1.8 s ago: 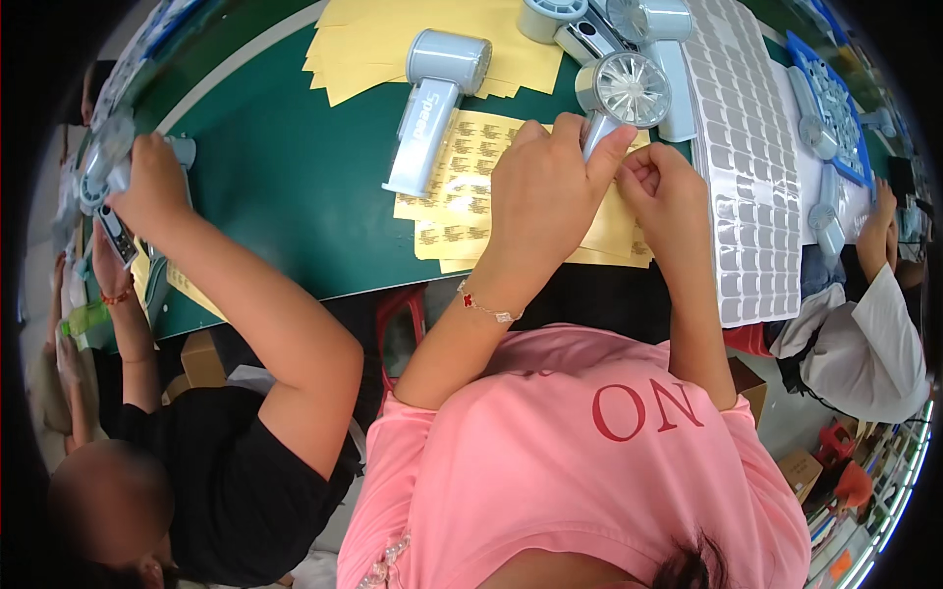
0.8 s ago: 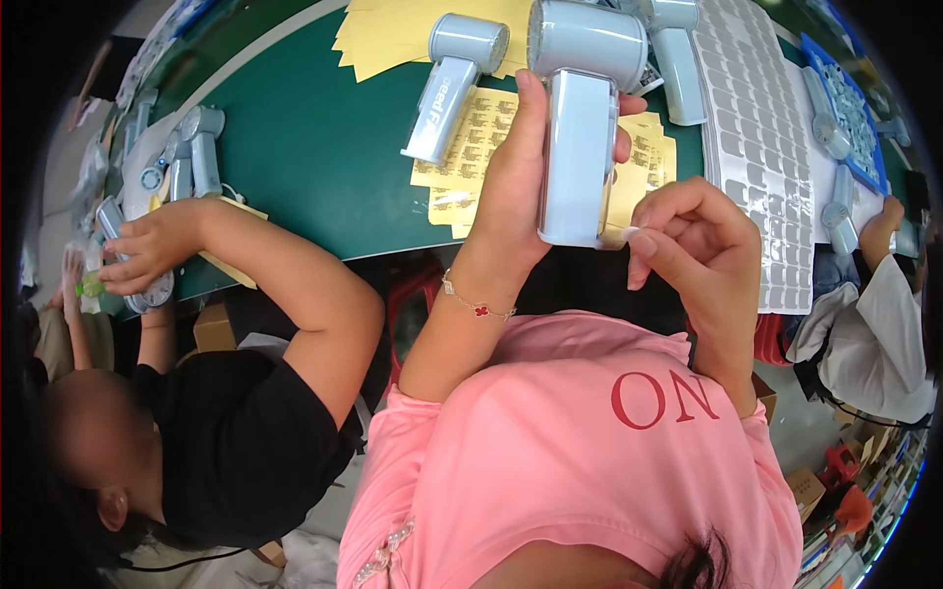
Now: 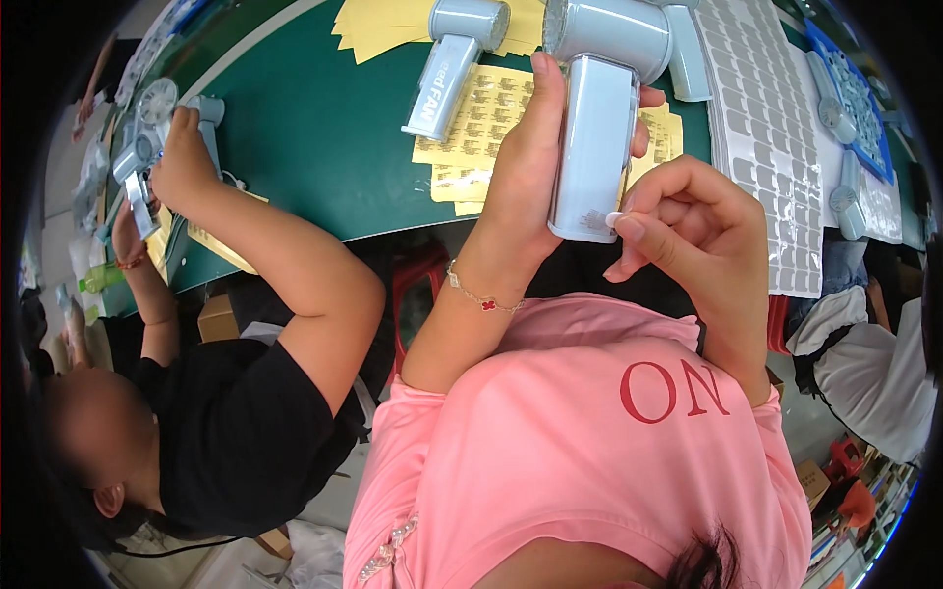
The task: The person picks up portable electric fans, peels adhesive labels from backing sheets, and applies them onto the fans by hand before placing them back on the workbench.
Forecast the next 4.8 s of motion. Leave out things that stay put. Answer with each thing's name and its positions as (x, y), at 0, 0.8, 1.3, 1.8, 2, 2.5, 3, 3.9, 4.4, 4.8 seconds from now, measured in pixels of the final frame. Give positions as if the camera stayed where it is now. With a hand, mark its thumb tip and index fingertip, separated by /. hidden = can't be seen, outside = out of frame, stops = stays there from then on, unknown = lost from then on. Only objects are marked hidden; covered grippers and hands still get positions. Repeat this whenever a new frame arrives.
light blue handheld fan: (601, 106) (592, 111) (578, 113) (576, 129) (590, 121) (542, 113) (359, 63) (369, 88) stops
light blue handheld fan: hidden hidden hidden hidden hidden hidden hidden outside (463, 129) (580, 88)
small clear printed label: (595, 222) (587, 223) (588, 223) (559, 250) (584, 243) (582, 226) hidden hidden hidden hidden
small white oval sticker tab: (614, 219) (605, 222) (605, 214) (585, 241) (606, 232) (636, 235) hidden hidden hidden hidden
left hand: (528, 55)/(639, 90) (517, 61)/(639, 101) (506, 71)/(627, 102) (501, 76)/(653, 120) (507, 77)/(649, 117) (464, 88)/(564, 66) (382, 65)/(351, 91) (519, 54)/(549, 39) (403, 156)/(539, 115) (603, 90)/(558, 123)
right hand: (626, 223)/(632, 207) (618, 228)/(627, 214) (613, 217)/(626, 213) (620, 239)/(627, 228) (625, 225)/(633, 202) (640, 244)/(662, 231) outside outside (694, 191)/(698, 174) (631, 133)/(633, 125)

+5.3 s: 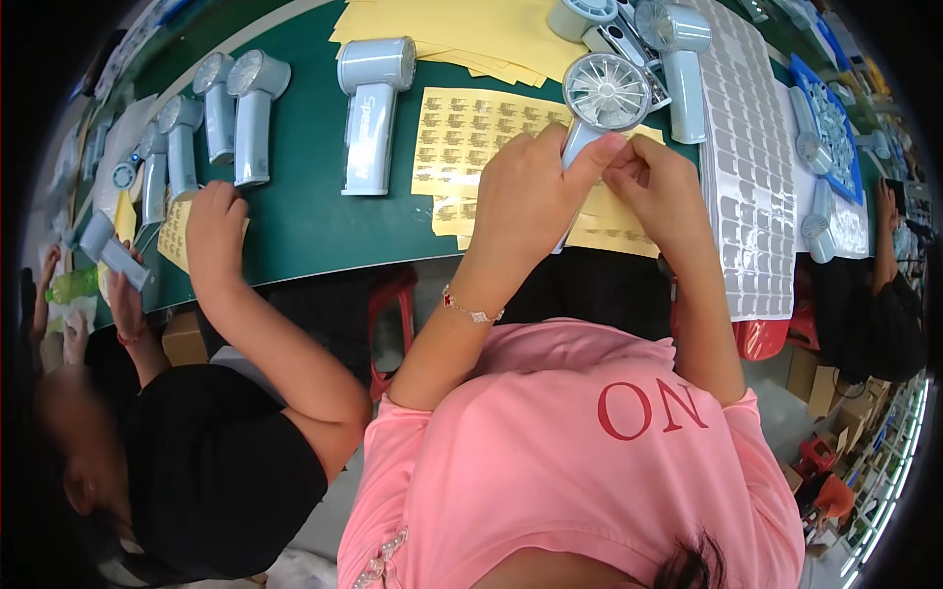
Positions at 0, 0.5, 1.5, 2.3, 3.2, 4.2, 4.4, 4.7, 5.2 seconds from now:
light blue handheld fan: (589, 133) (605, 122) (591, 123) (588, 122) (563, 144) (595, 174) (596, 176) (593, 178) (587, 185)
small clear printed label: hidden hidden hidden hidden (638, 262) (596, 301) (595, 302) (592, 299) (587, 303)
small white oval sticker tab: hidden hidden hidden hidden (655, 257) (613, 295) (611, 297) (607, 295) (599, 291)
left hand: (620, 142)/(563, 167) (631, 133)/(565, 162) (623, 125)/(562, 161) (623, 124)/(564, 156) (513, 98)/(604, 137) (536, 119)/(636, 181) (535, 121)/(635, 185) (535, 127)/(630, 184) (529, 142)/(619, 175)
right hand: (609, 170)/(618, 165) (608, 177)/(625, 173) (609, 187)/(623, 182) (601, 167)/(615, 167) (663, 257)/(664, 240) (629, 297)/(624, 280) (629, 296)/(624, 278) (624, 295)/(620, 279) (610, 290)/(616, 282)

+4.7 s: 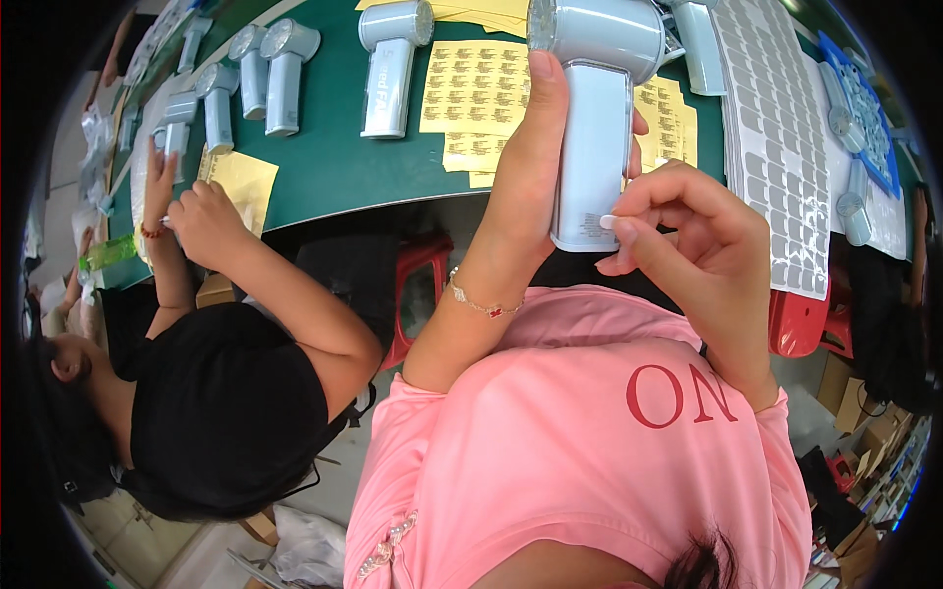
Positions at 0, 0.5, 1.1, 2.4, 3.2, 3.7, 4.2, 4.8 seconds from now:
light blue handheld fan: (597, 113) (590, 119) (509, 113) (389, 66) stops
light blue handheld fan: hidden hidden hidden hidden (492, 97) (627, 61) (637, 67) (624, 85)
small clear printed label: (591, 225) (590, 236) (569, 210) hidden hidden hidden hidden hidden
small white oval sticker tab: (607, 222) (603, 224) hidden hidden hidden hidden hidden (664, 103)
left hand: (518, 50)/(634, 118) (508, 59)/(622, 108) (428, 88)/(542, 86) (484, 48)/(511, 51) (496, 71)/(520, 76) (659, 57)/(595, 67) (671, 63)/(607, 69) (656, 81)/(590, 87)
right hand: (626, 222)/(621, 205) (616, 224)/(621, 215) (743, 144)/(763, 132) unknown

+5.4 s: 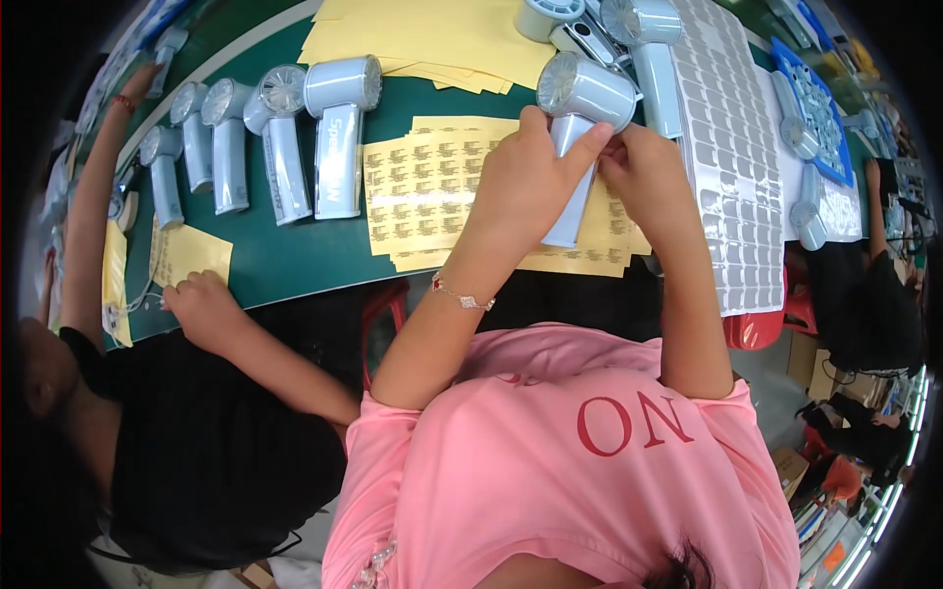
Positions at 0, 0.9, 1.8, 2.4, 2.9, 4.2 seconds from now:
light blue handheld fan: (578, 140) (538, 137) (545, 156) (550, 170) (551, 178) (453, 133)
small clear printed label: hidden (607, 275) (563, 275) (557, 274) (554, 278) hidden
small white oval sticker tab: (623, 181) (620, 267) (582, 279) (575, 277) (572, 277) (555, 178)
left hand: (612, 131)/(548, 143) (500, 86)/(560, 123) unknown
right hand: (602, 157)/(607, 150) (623, 258)/(623, 236) (590, 273)/(590, 252) (586, 273)/(587, 252) (579, 268)/(586, 250) (582, 173)/(596, 159)

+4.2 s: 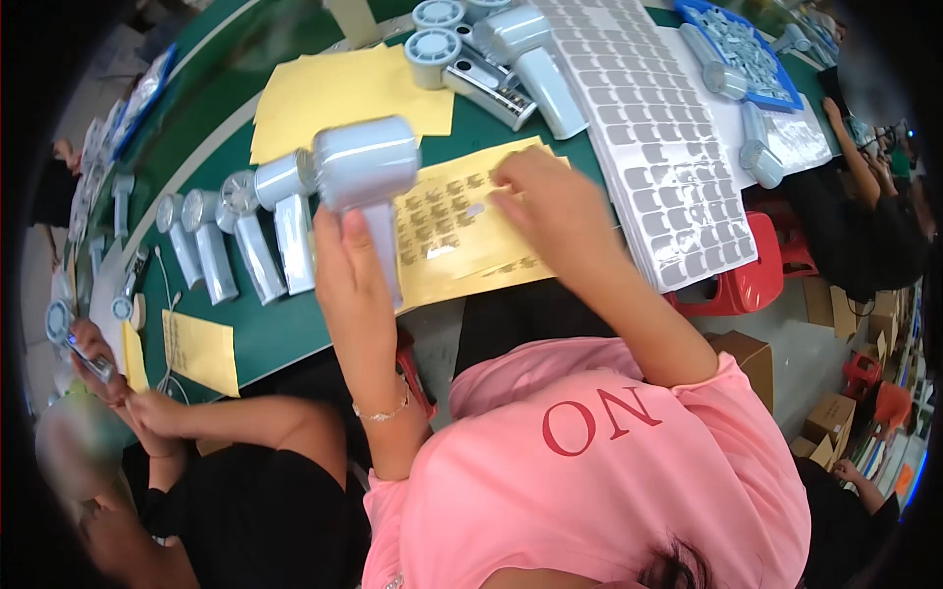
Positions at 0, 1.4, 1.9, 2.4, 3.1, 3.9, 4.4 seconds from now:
light blue handheld fan: (370, 199) (405, 214) (378, 244) (415, 249) (427, 254) stops
gray adhesive cover pad: hidden (713, 211) (670, 248) (528, 294) (513, 281) stops
left hand: (355, 207)/(349, 196) (452, 208)/(414, 205) (339, 188)/(401, 165) (369, 172)/(416, 162) (393, 169)/(439, 159) (398, 175)/(443, 163) (401, 176)/(447, 166)
right hand: (504, 195)/(511, 178) (714, 209)/(714, 187) (672, 245)/(680, 233) (548, 292)/(548, 275) (528, 283)/(524, 264) unknown

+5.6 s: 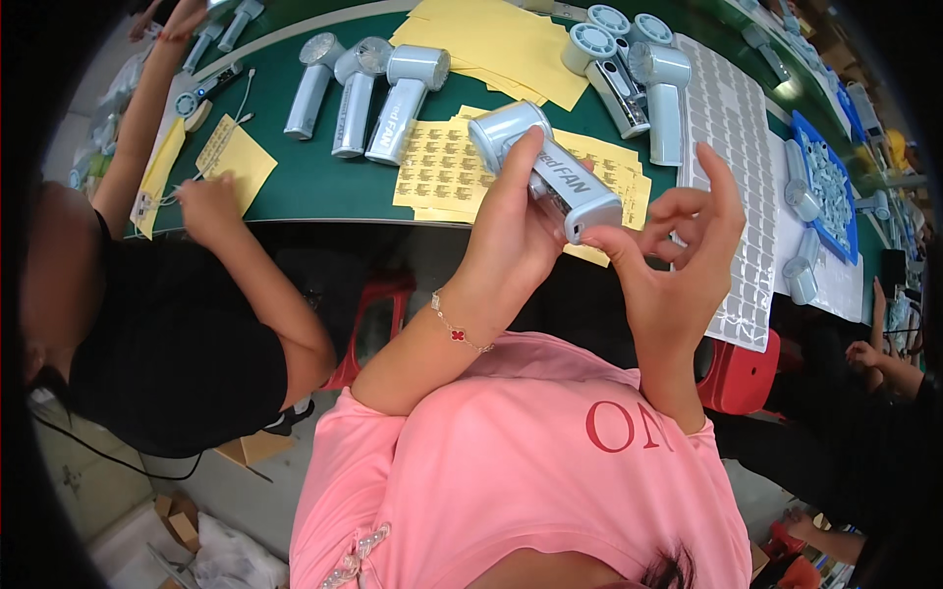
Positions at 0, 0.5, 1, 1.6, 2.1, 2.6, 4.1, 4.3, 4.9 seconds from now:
light blue handheld fan: (548, 169) (584, 201) (547, 157) (462, 44) (325, 58) (337, 56) stops
light blue handheld fan: hidden hidden outside outside outside (602, 103) (537, 126) (536, 123) (535, 115)
small white oval sticker tab: hidden hidden hidden hidden (562, 181) hidden hidden hidden (596, 189)
gray adhesive cover pad: (597, 222) (609, 263) (571, 224) hidden hidden hidden hidden hidden hidden
left hand: (532, 127)/(550, 133) (569, 153)/(607, 170) (534, 117)/(569, 134) (488, 64)/(442, 49) (347, 46)/(311, 77) (495, 94)/(561, 115) (556, 140)/(518, 163) (556, 140)/(520, 161) (545, 112)/(530, 154)
right hand: (599, 218)/(670, 161) (667, 194)/(602, 195) (539, 247)/(566, 168) outside outside (624, 191)/(595, 182) (571, 181)/(582, 183) (569, 182)/(581, 187) (600, 196)/(606, 192)

